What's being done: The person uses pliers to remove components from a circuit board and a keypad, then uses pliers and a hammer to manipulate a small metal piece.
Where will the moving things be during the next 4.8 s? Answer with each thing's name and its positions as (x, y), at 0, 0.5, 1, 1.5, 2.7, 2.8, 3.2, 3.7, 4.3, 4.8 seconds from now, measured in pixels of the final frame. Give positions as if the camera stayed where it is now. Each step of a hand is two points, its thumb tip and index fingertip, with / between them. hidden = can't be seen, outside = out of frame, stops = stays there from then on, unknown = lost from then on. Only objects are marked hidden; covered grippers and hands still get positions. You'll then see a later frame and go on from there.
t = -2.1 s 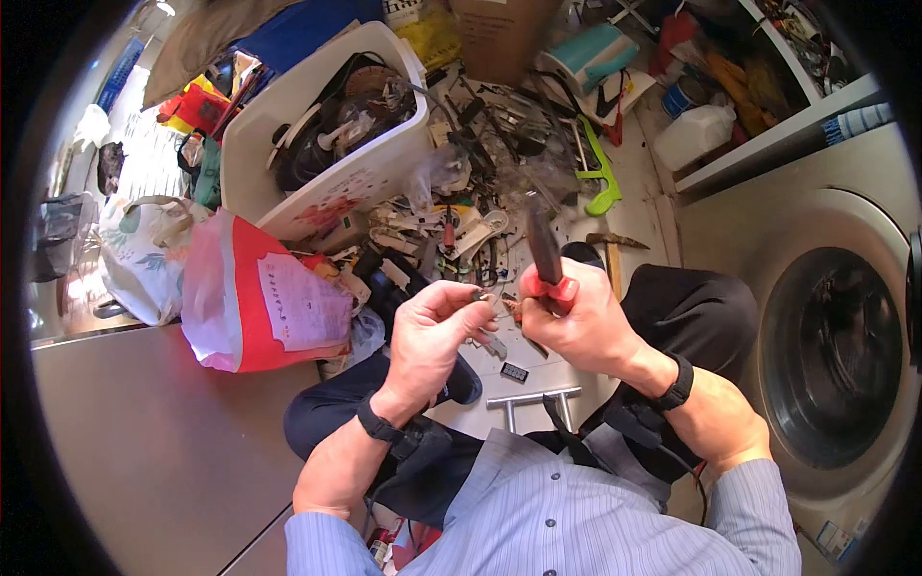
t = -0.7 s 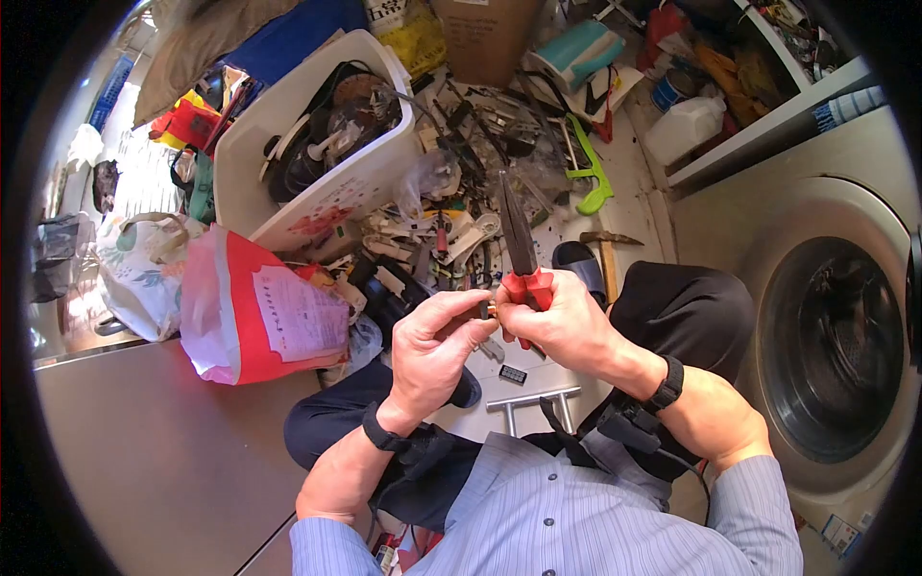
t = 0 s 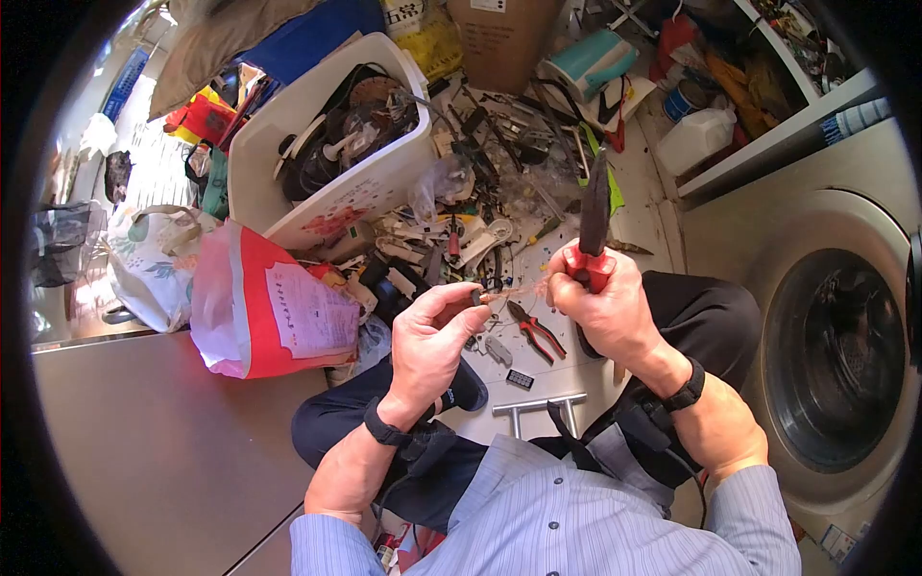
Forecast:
red-handled long-nose pliers: (591, 251) (676, 207) (573, 259) (556, 273) (544, 281) (547, 279) (547, 280) (585, 264) (550, 279) (558, 284)
small dark metal coil component: (478, 297) (462, 285) (478, 284) (506, 301) (514, 320) (517, 321) (518, 321) (492, 286) (513, 308) (522, 307)
thin copper wire strands: (516, 291) (586, 252) (534, 293) (521, 303) hidden hidden hidden (526, 294) hidden hidden
left hand: (480, 310)/(478, 288) (463, 297)/(461, 276) (481, 297)/(476, 274) (504, 317)/(505, 291) (522, 340)/(518, 308) (523, 342)/(520, 309) (515, 334)/(516, 306) (485, 300)/(491, 279) (517, 326)/(514, 297) (518, 324)/(517, 296)
right hand: (552, 284)/(554, 280) (623, 227)/(620, 233) (550, 289)/(547, 294) (535, 303)/(539, 301) (532, 322)/(531, 333) (533, 321)/(532, 330) (534, 316)/(531, 324) (552, 294)/(551, 307) (525, 314)/(526, 312) (539, 307)/(547, 305)

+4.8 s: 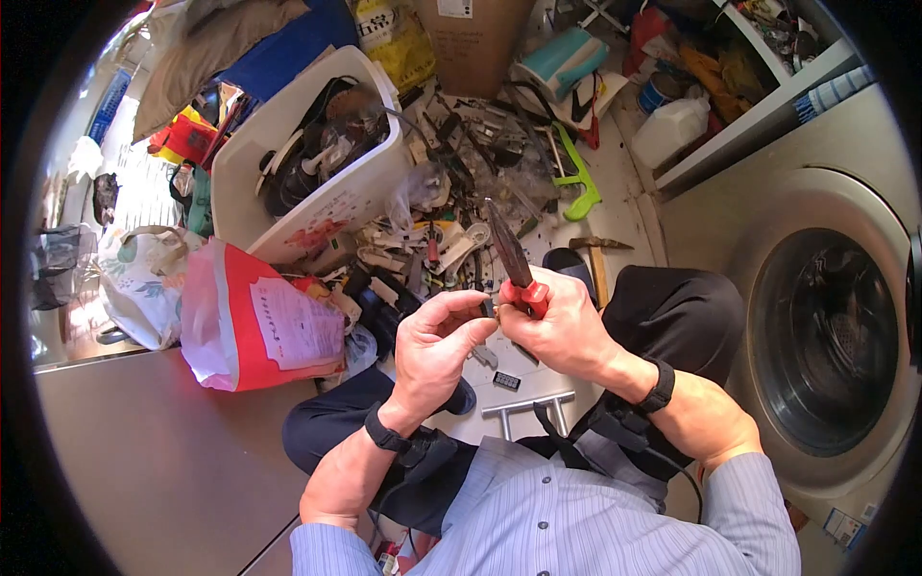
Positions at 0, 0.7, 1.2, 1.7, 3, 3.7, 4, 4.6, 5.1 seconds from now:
red-handled long-nose pliers: (521, 282) (560, 259) (660, 202) (750, 195) (559, 254) (537, 293) (592, 225) (537, 271) (542, 271)
small dark metal coil component: (488, 307) (465, 287) (444, 279) (431, 275) (485, 286) (457, 272) (456, 275) (485, 293) (490, 291)
thin copper wire strands: hidden (504, 292) (561, 256) (643, 209) (506, 285) (485, 299) (515, 251) (498, 296) (499, 291)
left hand: (486, 324)/(483, 297) (449, 294)/(463, 277) (429, 284)/(444, 275) (416, 282)/(430, 270) (478, 300)/(479, 279) (449, 282)/(451, 265) (448, 290)/(454, 272) (477, 305)/(482, 283) (479, 305)/(487, 285)
right hand: (504, 306)/(512, 304) (526, 286)/(532, 286) (604, 221)/(602, 226) (710, 194)/(700, 191) (529, 283)/(533, 276) (518, 307)/(527, 305) (552, 256)/(558, 254) (516, 294)/(522, 290) (505, 302)/(514, 292)

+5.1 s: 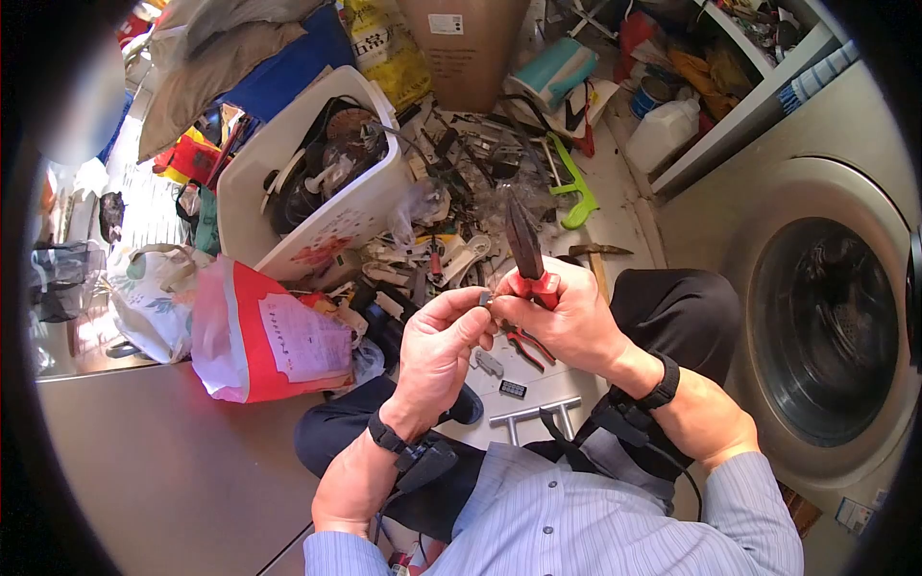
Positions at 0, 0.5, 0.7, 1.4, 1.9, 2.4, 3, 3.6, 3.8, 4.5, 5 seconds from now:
red-handled long-nose pliers: (533, 276) (545, 261) (563, 244) (506, 271) (526, 264) (538, 272) (524, 306) (528, 301) (528, 303) (525, 315) (508, 313)
small dark metal coil component: (486, 298) (468, 292) (468, 292) (486, 283) (496, 292) (483, 303) (432, 298) (449, 296) (453, 296) (454, 300) (432, 301)
left hand: (476, 311)/(483, 292) (451, 298)/(470, 286) (453, 302)/(466, 288) (482, 295)/(488, 277) (497, 306)/(495, 289) (467, 302)/(486, 289) (410, 298)/(437, 285) (435, 299)/(453, 281) (443, 301)/(460, 283) (444, 305)/(461, 287) (484, 316)/(485, 289)
right hand: (500, 308)/(508, 298) (511, 299)/(517, 288) (512, 294)/(523, 255) (503, 293)/(507, 286) (509, 304)/(513, 299) (520, 312)/(517, 310) (549, 313)/(534, 288) (552, 305)/(550, 287) (551, 305)/(549, 287) (537, 326)/(545, 314) (528, 327)/(528, 316)

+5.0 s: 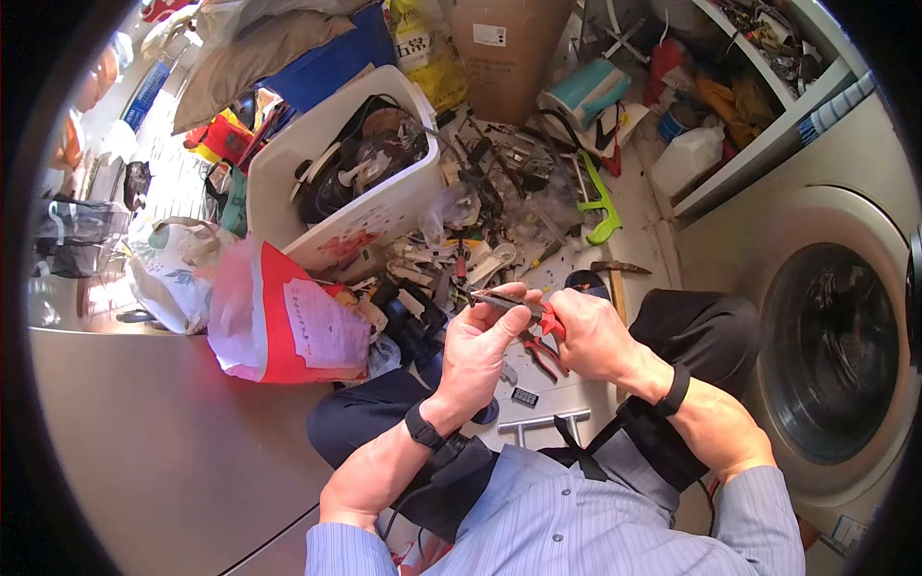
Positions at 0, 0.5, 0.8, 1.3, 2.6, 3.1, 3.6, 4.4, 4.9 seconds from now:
red-handled long-nose pliers: (539, 312) (550, 311) (538, 320) (547, 330) (557, 345) (554, 327) (547, 319) (540, 334) (547, 337)
small dark metal coil component: (467, 295) (501, 276) (477, 293) (469, 301) (487, 324) (481, 308) (474, 305) (476, 303) (482, 303)
left hand: (520, 310)/(521, 287) (511, 315)/(503, 292) (482, 308)/(476, 273) (473, 312)/(469, 286) (487, 333)/(490, 310) (465, 301)/(479, 294) (458, 293)/(471, 291) (474, 319)/(472, 291) (479, 313)/(483, 288)
right hand: (557, 328)/(558, 317) (561, 332)/(559, 325) (556, 336)/(553, 330) (570, 351)/(560, 338) (572, 357)/(583, 351) (570, 337)/(575, 327) (563, 324)/(569, 318) (546, 358)/(554, 356) (554, 363)/(557, 356)

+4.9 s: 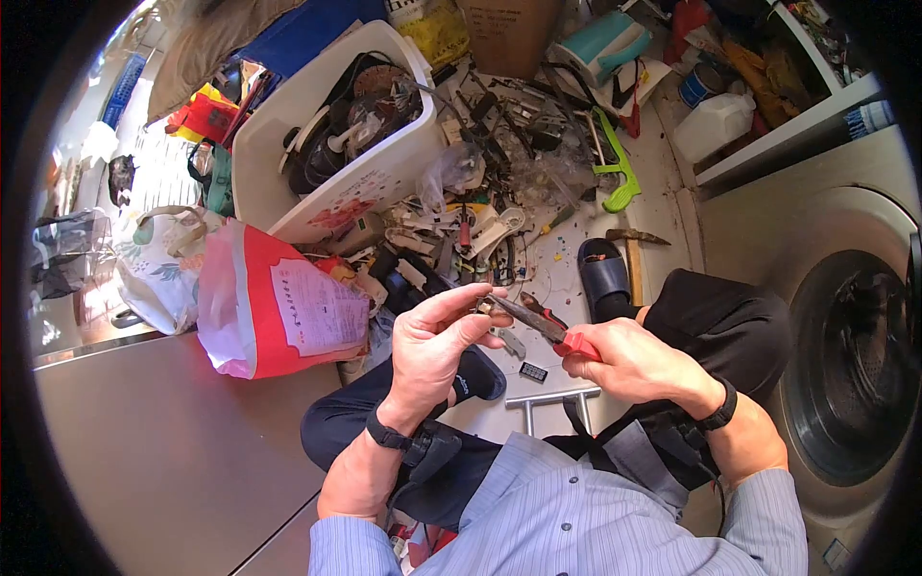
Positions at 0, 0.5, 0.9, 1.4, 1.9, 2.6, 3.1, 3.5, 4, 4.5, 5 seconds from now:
red-handled long-nose pliers: (562, 337) (557, 340) (556, 339) (557, 331) (556, 356) (561, 347) (569, 343) (575, 357) (586, 352) (577, 335) (548, 343)
small dark metal coil component: (486, 301) (481, 308) (477, 307) (479, 309) (483, 312) (489, 308) (486, 329) (497, 368) (502, 371) (489, 318) hidden
left hand: (481, 315)/(486, 283) (482, 319)/(483, 289) (484, 321)/(479, 298) (486, 320)/(481, 293) (483, 325)/(488, 297) (486, 316)/(498, 298) (486, 342)/(498, 325) (496, 379)/(504, 361) (502, 380)/(511, 368) (511, 347)/(516, 316) (564, 336)/(573, 336)
right hand: (569, 369)/(572, 359) (573, 366)/(570, 354) (567, 372)/(565, 358) (578, 350)/(569, 327) (561, 384)/(561, 374) (568, 373)/(568, 362) (586, 357)/(586, 349) (603, 358)/(596, 347) (611, 346)/(612, 335) (596, 330)/(605, 325) (565, 376)/(576, 344)

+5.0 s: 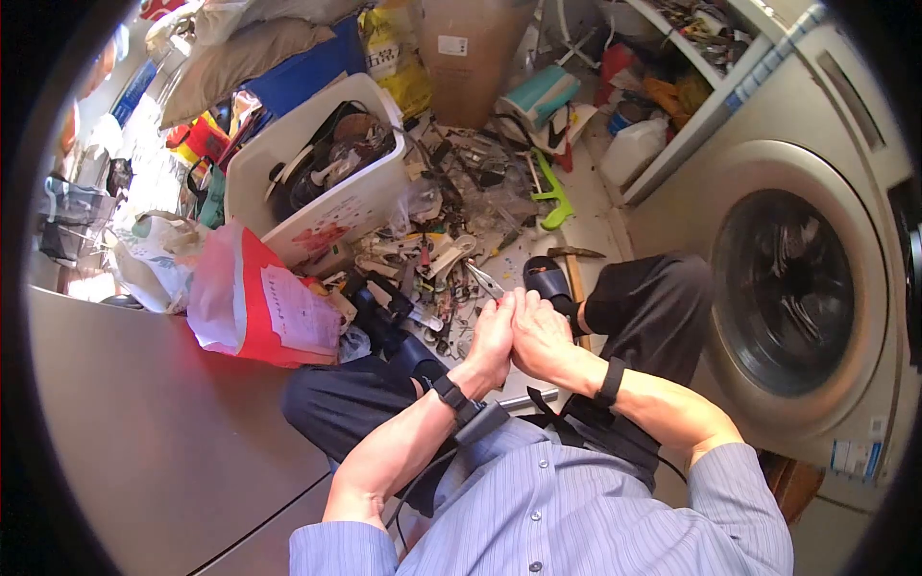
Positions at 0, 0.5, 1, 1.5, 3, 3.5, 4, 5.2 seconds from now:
red-handled long-nose pliers: (497, 292) (495, 292) (463, 313) (472, 343) (487, 353) stops
wooden-handled hammer: (573, 271) (573, 271) (573, 271) (572, 268) (563, 263) (549, 257) (543, 259) (537, 260)
left hand: (510, 293)/(518, 299) (500, 285)/(499, 293) (477, 323)/(472, 325) (479, 352)/(473, 353) (520, 260)/(515, 252) (506, 273)/(498, 259) (508, 267)/(500, 254) (515, 265)/(509, 252)
right hand: (515, 330)/(521, 300) (566, 259)/(557, 237) (581, 301)/(585, 298) (573, 289)/(581, 279) (567, 282)/(568, 270) (552, 268)/(554, 259) (547, 273)/(552, 270) (551, 273)/(555, 270)

